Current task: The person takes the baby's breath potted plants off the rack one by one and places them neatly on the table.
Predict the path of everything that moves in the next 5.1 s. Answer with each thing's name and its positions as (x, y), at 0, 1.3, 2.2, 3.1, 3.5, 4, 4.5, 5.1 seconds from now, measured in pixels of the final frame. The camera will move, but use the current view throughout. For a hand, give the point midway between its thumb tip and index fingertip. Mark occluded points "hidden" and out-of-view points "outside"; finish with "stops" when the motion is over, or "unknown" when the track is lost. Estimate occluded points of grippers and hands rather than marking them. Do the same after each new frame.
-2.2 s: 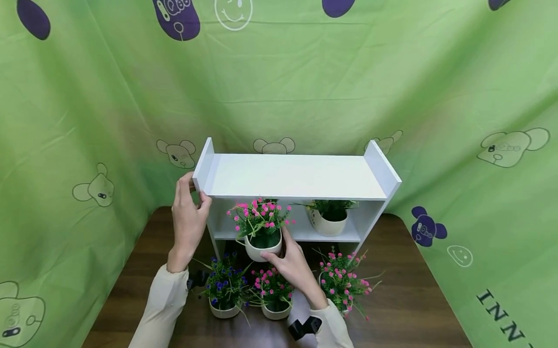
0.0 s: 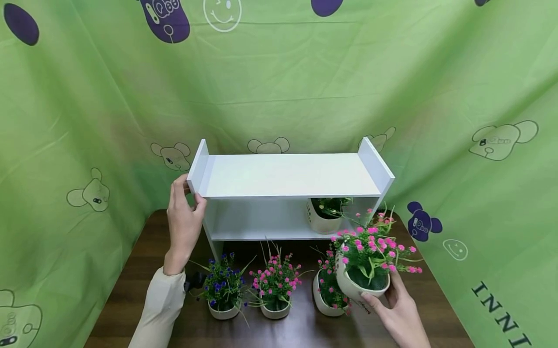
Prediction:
pink flower plant in white pot: (365, 266) (418, 267) (401, 278) (388, 284) stops
right hand: (391, 275) (439, 278) (421, 286) (410, 295) (414, 295) (416, 292) (413, 291) (427, 262)

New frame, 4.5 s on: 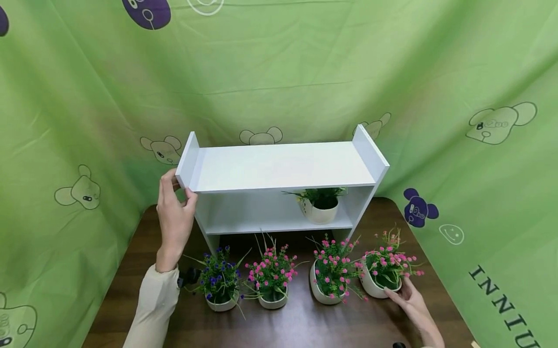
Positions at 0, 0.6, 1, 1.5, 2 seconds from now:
right hand: (409, 278) (422, 250) (409, 230) (405, 189) (398, 162)

